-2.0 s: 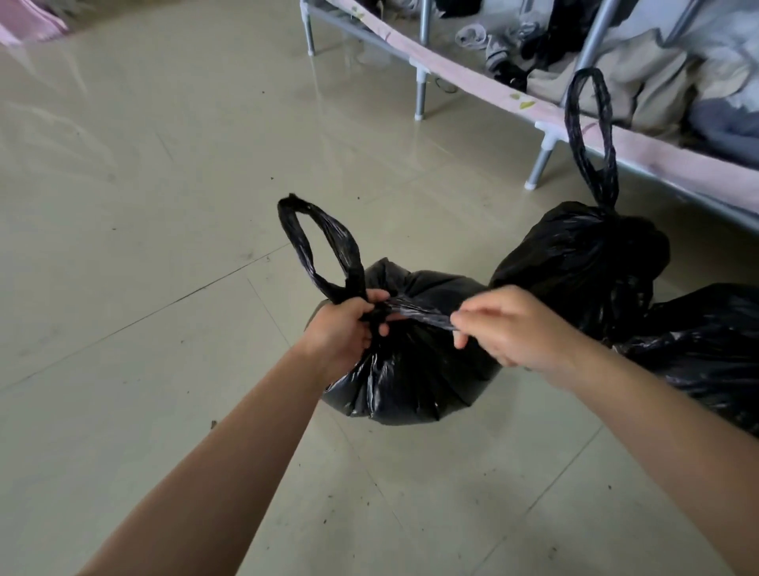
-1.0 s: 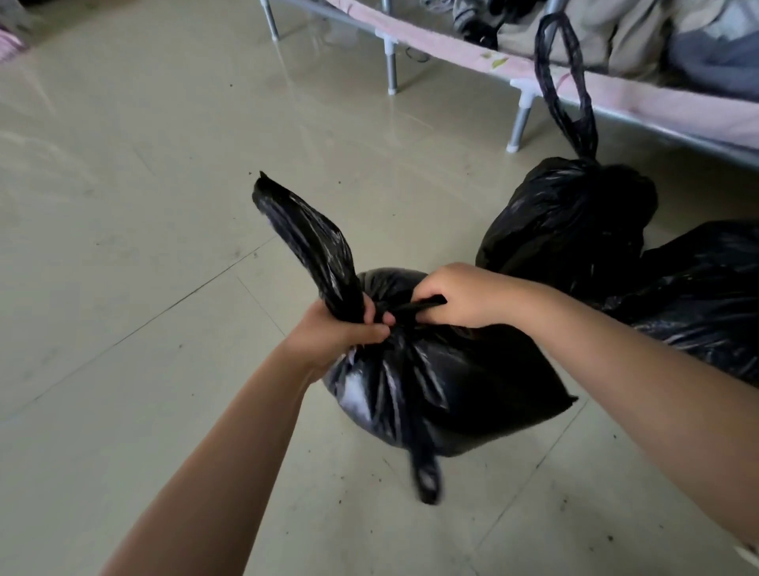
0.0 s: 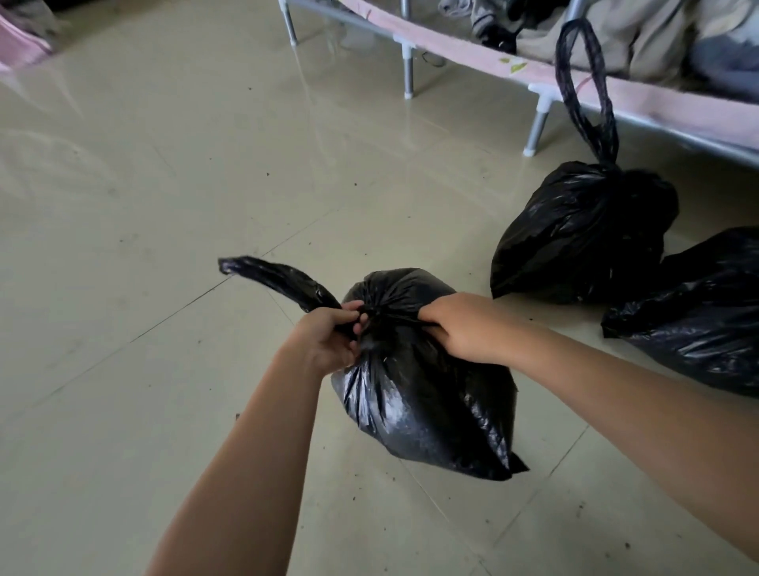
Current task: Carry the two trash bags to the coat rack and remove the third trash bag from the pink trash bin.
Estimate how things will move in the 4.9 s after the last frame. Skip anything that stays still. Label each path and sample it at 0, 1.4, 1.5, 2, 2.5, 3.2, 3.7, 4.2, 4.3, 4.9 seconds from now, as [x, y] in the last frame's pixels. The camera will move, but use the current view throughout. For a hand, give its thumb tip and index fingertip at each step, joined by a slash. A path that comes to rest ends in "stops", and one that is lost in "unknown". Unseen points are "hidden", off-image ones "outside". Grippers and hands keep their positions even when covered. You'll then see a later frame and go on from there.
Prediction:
black trash bag: [425, 380] [418, 413] [411, 418] [408, 415] [419, 406] [594, 333] [586, 283] [558, 253] [552, 258] [554, 307]
black trash bag: [585, 233] [585, 233] [585, 233] [585, 233] [585, 233] [585, 233] [585, 233] [550, 239] [546, 240] [586, 230]
black trash bag: [697, 309] [697, 309] [697, 309] [697, 309] [697, 309] outside outside outside outside outside
left hand: [354, 323]/[361, 308] [340, 301]/[357, 330] [299, 282]/[317, 324] [329, 308]/[329, 343] [372, 244]/[364, 275] [700, 95]/[661, 117] [632, 144]/[622, 148] [553, 129]/[561, 124] [544, 133]/[556, 114] [565, 128]/[563, 135]
right hand: [421, 320]/[424, 327] [402, 330]/[391, 329] [393, 332]/[400, 331] [450, 367]/[458, 377] [473, 339]/[482, 333] outside [752, 99]/[744, 104] [576, 141]/[564, 144] [581, 143]/[566, 151] [673, 147]/[653, 145]

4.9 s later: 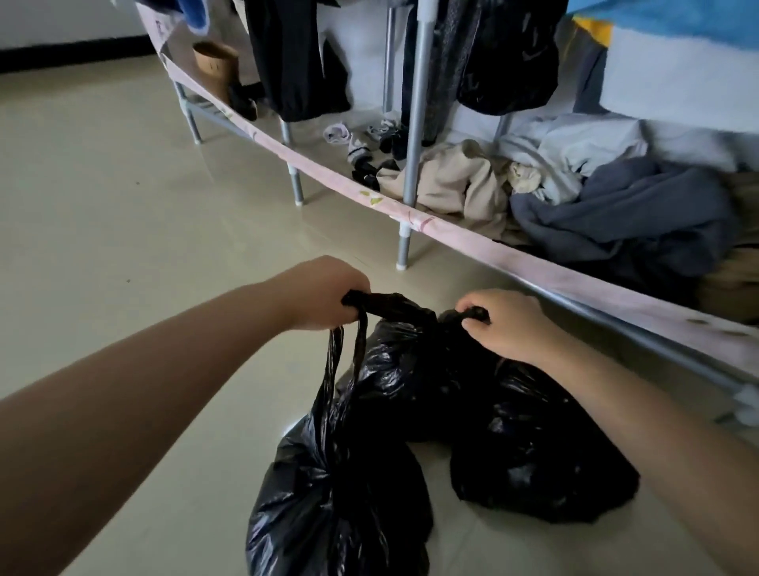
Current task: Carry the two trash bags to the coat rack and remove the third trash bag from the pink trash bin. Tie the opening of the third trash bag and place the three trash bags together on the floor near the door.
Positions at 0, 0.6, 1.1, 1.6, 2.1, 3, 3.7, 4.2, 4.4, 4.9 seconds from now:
black trash bag: [340, 505] [162, 434] hidden hidden hidden outside outside outside outside outside
black trash bag: [415, 374] [350, 312] hidden hidden hidden outside outside outside outside outside
black trash bag: [540, 445] [434, 298] hidden hidden hidden outside outside outside outside outside
left hand: [356, 301]/[361, 302] [193, 182]/[231, 203] unknown
right hand: [461, 315]/[451, 307] [420, 231]/[421, 260] unknown

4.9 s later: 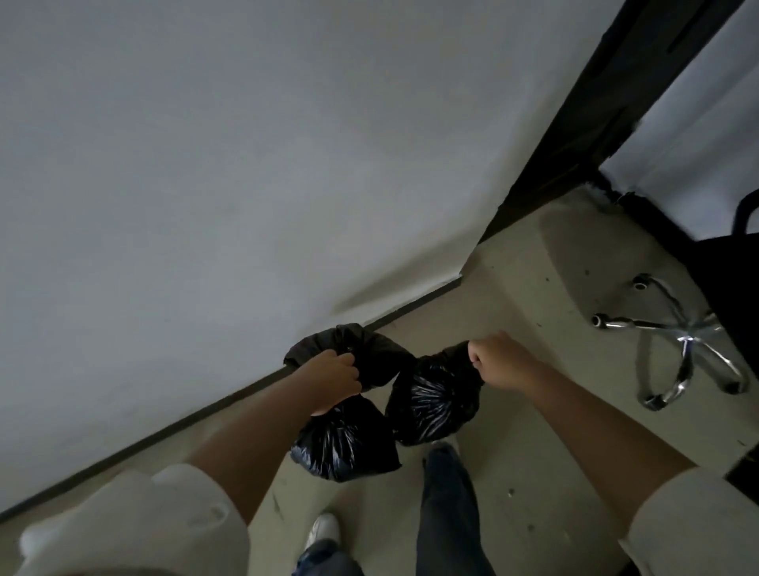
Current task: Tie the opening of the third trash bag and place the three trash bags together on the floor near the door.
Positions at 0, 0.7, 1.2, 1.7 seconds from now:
black trash bag: [346, 442] [412, 392] [395, 365] [393, 340]
black trash bag: [353, 350] [385, 352] [355, 346] [352, 341]
black trash bag: [434, 398] [452, 325] [432, 332] [430, 313]
left hand: [344, 385]/[359, 379] [371, 367]/[366, 366] [356, 366]/[349, 369] [369, 351]/[372, 348]
right hand: [482, 357]/[485, 367] [476, 317]/[470, 318] [464, 311]/[460, 310] [453, 306]/[450, 309]

